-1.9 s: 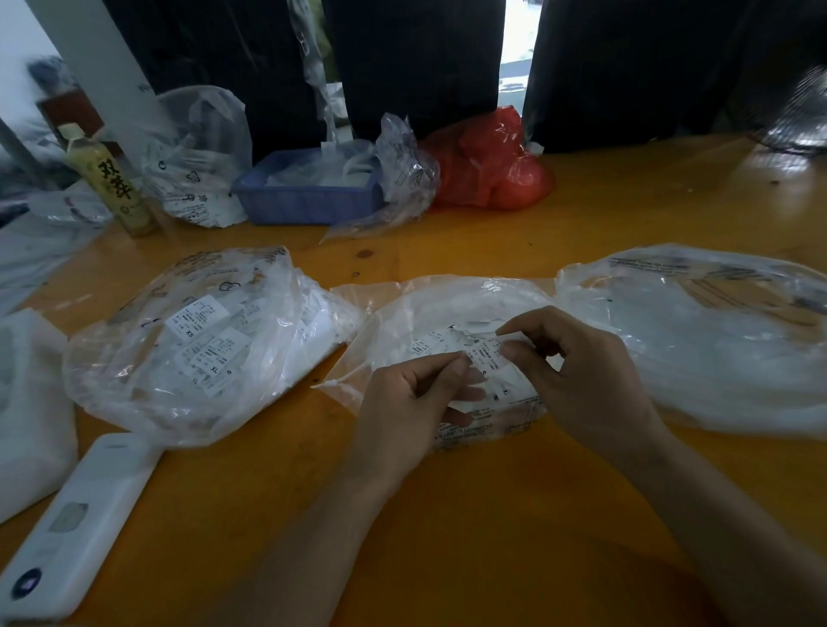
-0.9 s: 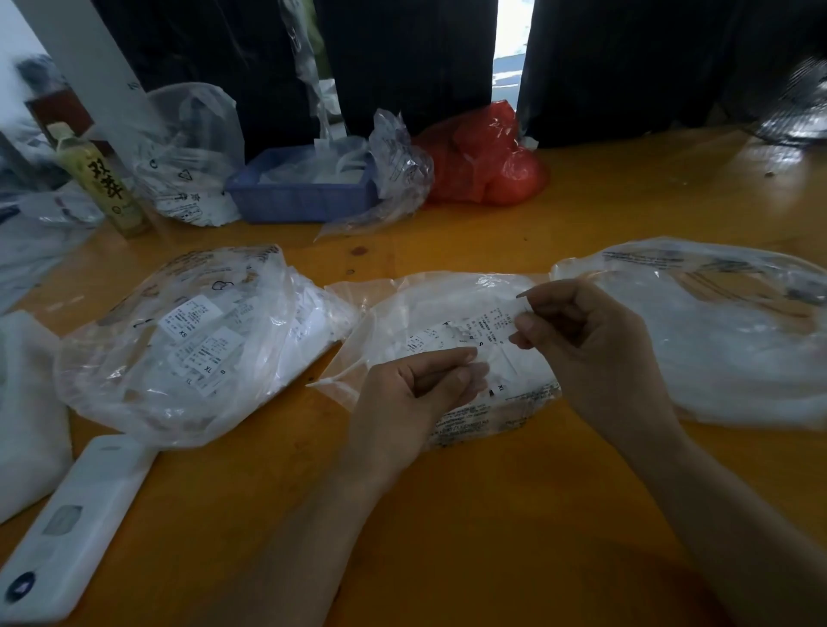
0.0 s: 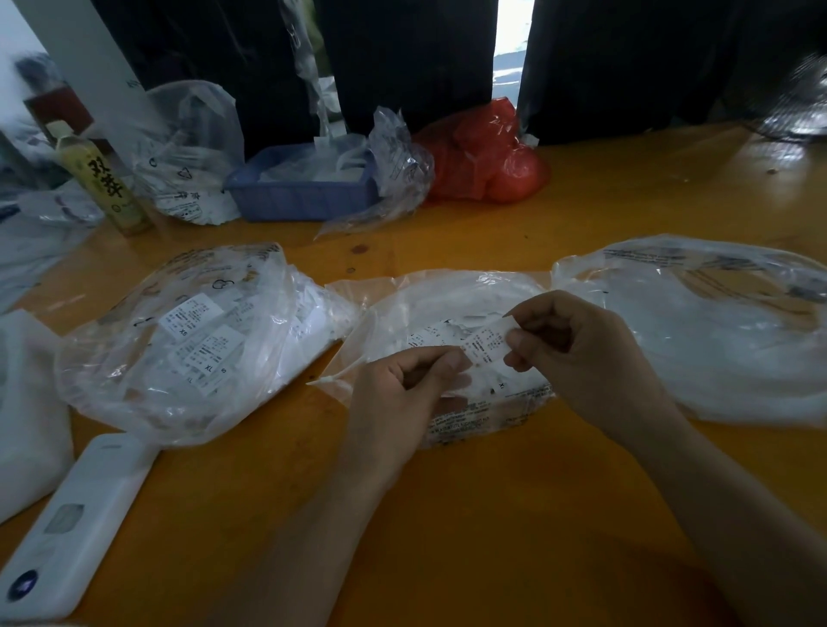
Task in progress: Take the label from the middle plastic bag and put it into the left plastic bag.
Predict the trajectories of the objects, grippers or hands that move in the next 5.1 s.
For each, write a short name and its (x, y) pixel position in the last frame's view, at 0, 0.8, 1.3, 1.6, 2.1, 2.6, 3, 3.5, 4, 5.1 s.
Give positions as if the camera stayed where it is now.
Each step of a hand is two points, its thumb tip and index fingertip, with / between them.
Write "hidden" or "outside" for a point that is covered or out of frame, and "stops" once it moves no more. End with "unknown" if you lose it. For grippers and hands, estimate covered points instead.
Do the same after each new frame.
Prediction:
small white printed label: (490, 341) (494, 328) (482, 344) (475, 365) (472, 375) (454, 390) (470, 352) (463, 360) (393, 312) hidden
left hand: (455, 352)/(461, 348) (458, 355)/(452, 340) (453, 352)/(448, 335) (453, 356)/(448, 338) (462, 362)/(456, 342) (454, 354)/(445, 336) (463, 364)/(451, 345) (467, 366)/(455, 349) (395, 324)/(377, 283) (482, 338)/(491, 344)
right hand: (509, 335)/(511, 322) (515, 324)/(520, 317) (505, 338)/(508, 331) (497, 356)/(498, 349) (485, 356)/(488, 350) (467, 373)/(464, 359) (491, 343)/(494, 334) (486, 347)/(488, 347) (534, 307)/(538, 299) (482, 353)/(469, 344)

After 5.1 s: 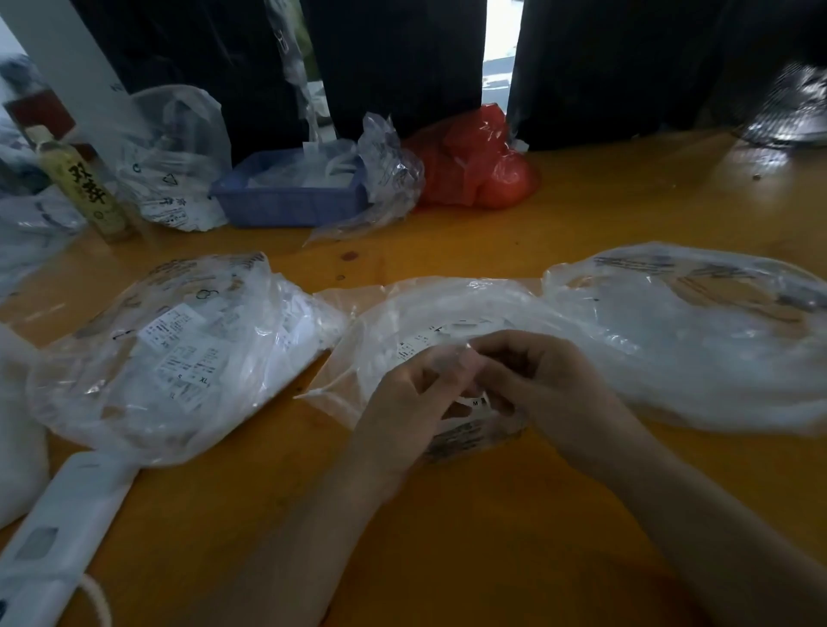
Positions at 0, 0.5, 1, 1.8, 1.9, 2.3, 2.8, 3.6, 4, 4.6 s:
small white printed label: hidden hidden hidden hidden hidden hidden (511, 335) (489, 333) (481, 338) (464, 385)
left hand: (473, 350)/(483, 355) (439, 355)/(451, 346) (441, 363)/(432, 335) (379, 331)/(391, 333) (384, 332)/(396, 332) (386, 339)/(388, 335) (431, 360)/(429, 351) (447, 361)/(455, 358) (456, 368)/(460, 352) (450, 365)/(458, 352)
right hand: (473, 365)/(460, 356) (466, 371)/(462, 352) (457, 368)/(454, 361) (450, 372)/(442, 364) (470, 351)/(464, 348) (447, 368)/(441, 360) (509, 330)/(508, 333) (501, 338)/(500, 326) (500, 337)/(499, 327) (478, 358)/(476, 338)

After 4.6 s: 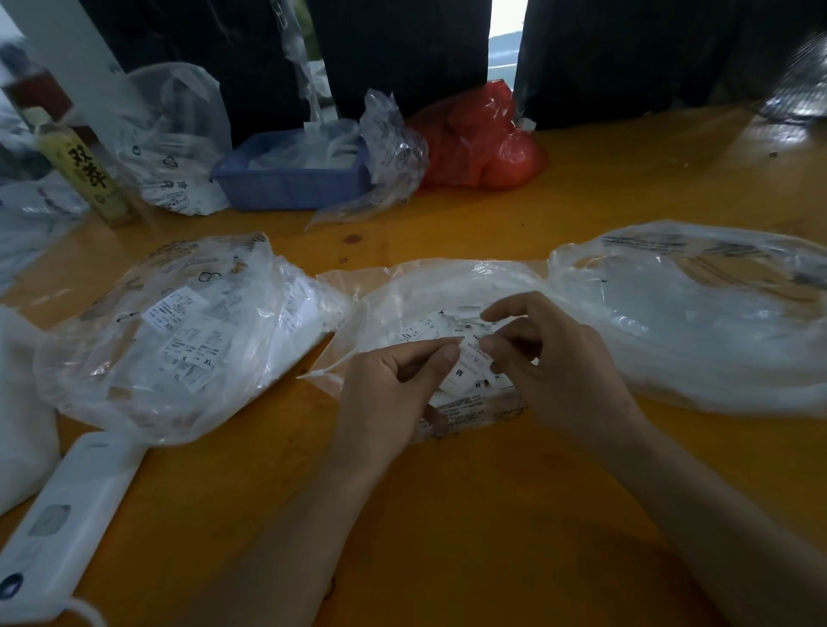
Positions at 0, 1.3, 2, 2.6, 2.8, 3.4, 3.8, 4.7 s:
small white printed label: (468, 365) (178, 306) (181, 317) stops
left hand: (454, 345)/(462, 332) (175, 331)/(194, 315) (310, 297)/(326, 282) (412, 356)/(446, 349) (434, 335)/(442, 316) (443, 344)/(444, 319) (447, 336)/(448, 328) (424, 334)/(419, 329)
right hand: (482, 338)/(481, 318) (608, 313)/(618, 321) (657, 285)/(654, 297) (669, 249)/(665, 269) (575, 261)/(567, 275) (480, 331)/(471, 315) (469, 345)/(471, 357) (496, 352)/(505, 313)

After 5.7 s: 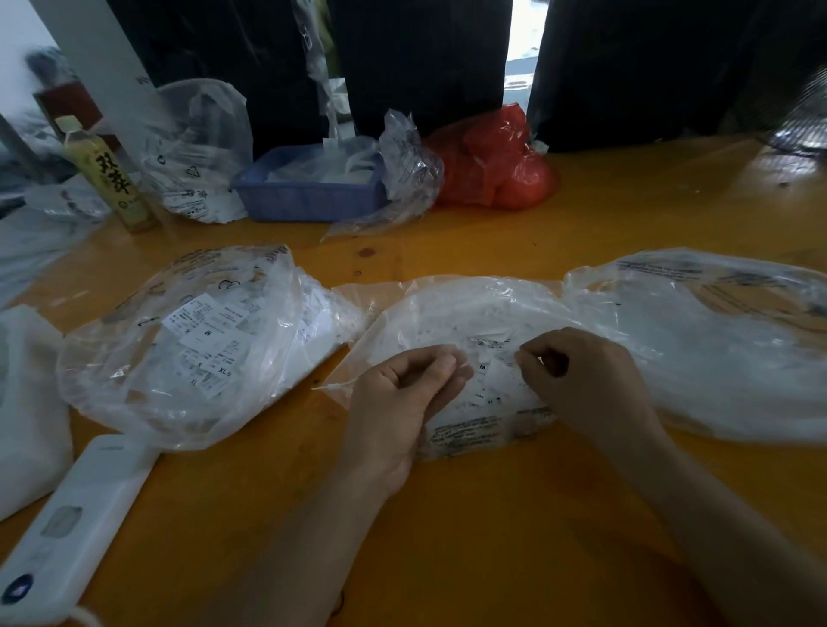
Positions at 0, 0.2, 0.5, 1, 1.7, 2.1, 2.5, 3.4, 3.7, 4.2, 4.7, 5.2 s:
small white printed label: hidden hidden (523, 324) (545, 325) (525, 338) (510, 346) (497, 353) (484, 383) (472, 383) (472, 361) (201, 307) hidden
left hand: (448, 359)/(454, 347) (444, 351)/(447, 346) (445, 355)/(454, 348) (468, 359)/(470, 343) (459, 356)/(465, 348) (477, 367)/(478, 351) (474, 373)/(478, 357) (474, 375)/(473, 358) (470, 367)/(469, 348) (458, 366)/(454, 338) (206, 330)/(216, 309) (231, 310)/(239, 293)
right hand: (520, 352)/(519, 355) (499, 358)/(510, 361) (542, 322)/(528, 334) (534, 331)/(529, 316) (520, 339)/(518, 316) (515, 345)/(509, 321) (515, 352)/(503, 334) (500, 368)/(491, 319) (495, 362)/(491, 350) (505, 351)/(509, 350) (654, 319)/(653, 306) (685, 300)/(671, 307)

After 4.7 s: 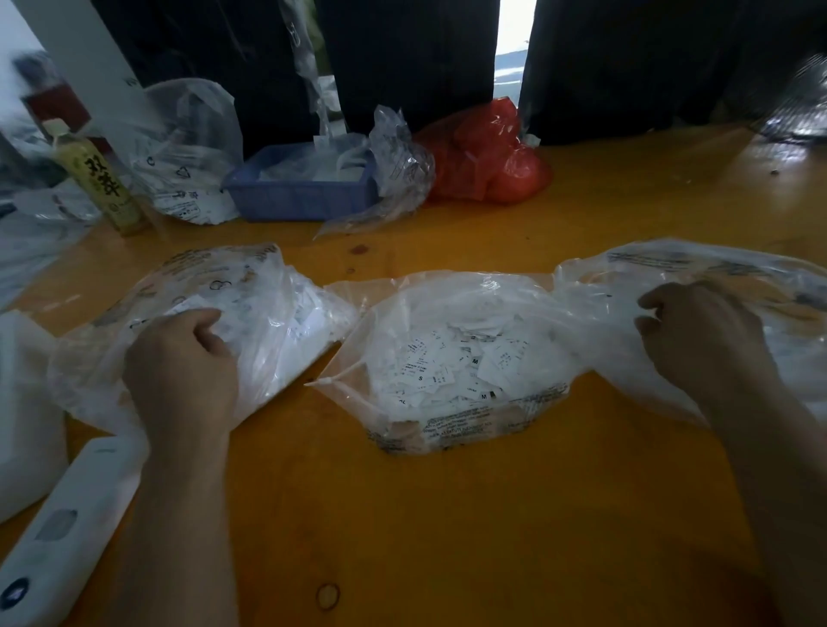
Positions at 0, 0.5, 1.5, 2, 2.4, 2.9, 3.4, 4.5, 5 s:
small white printed label: hidden hidden hidden hidden hidden (512, 340) (510, 320) (486, 359) (467, 365)
left hand: (197, 330)/(207, 309) (221, 309)/(229, 292) (455, 345)/(461, 342) (427, 339)/(427, 344) (435, 340)/(437, 337) (438, 351)/(440, 347) (441, 349)/(457, 341) (459, 368)/(469, 348) (449, 351)/(454, 337)
right hand: (644, 309)/(644, 296) (674, 289)/(662, 297) (483, 360)/(485, 318) (521, 333)/(512, 322) (493, 354)/(492, 353) (528, 323)/(526, 344) (520, 328)/(515, 302) (495, 355)/(474, 327) (491, 350)/(489, 345)

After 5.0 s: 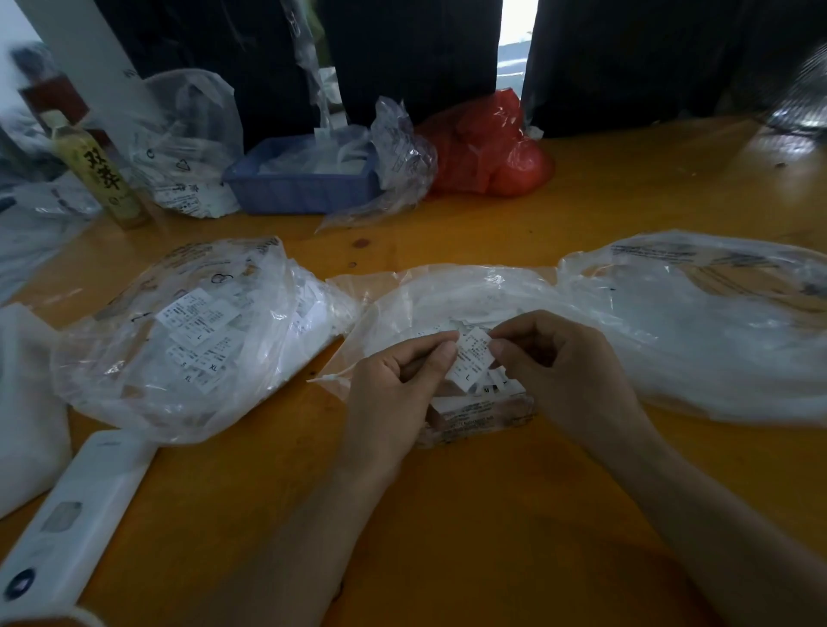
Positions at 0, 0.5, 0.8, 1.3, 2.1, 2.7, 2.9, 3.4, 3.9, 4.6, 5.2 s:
small white printed label: (470, 358) (462, 362) (465, 365) (338, 288) hidden hidden hidden hidden hidden hidden hidden
small white printed label: hidden hidden hidden hidden hidden hidden hidden hidden hidden (505, 322) (519, 301)
left hand: (452, 344)/(458, 330) (452, 341)/(455, 326) (456, 353)/(453, 329) (317, 290)/(308, 260) (258, 286)/(257, 275) (469, 343)/(463, 342) (447, 336)/(449, 339) (446, 339)/(450, 336) (429, 338)/(441, 337) (440, 341)/(447, 335) (439, 336)/(453, 332)
right hand: (494, 343)/(493, 338) (485, 353)/(483, 342) (483, 351)/(481, 345) (570, 285)/(571, 278) (633, 274)/(635, 274) (478, 364)/(480, 329) (477, 357)/(481, 363) (499, 355)/(512, 334) (504, 335)/(506, 335) (529, 304)/(516, 317) (522, 317)/(525, 325)

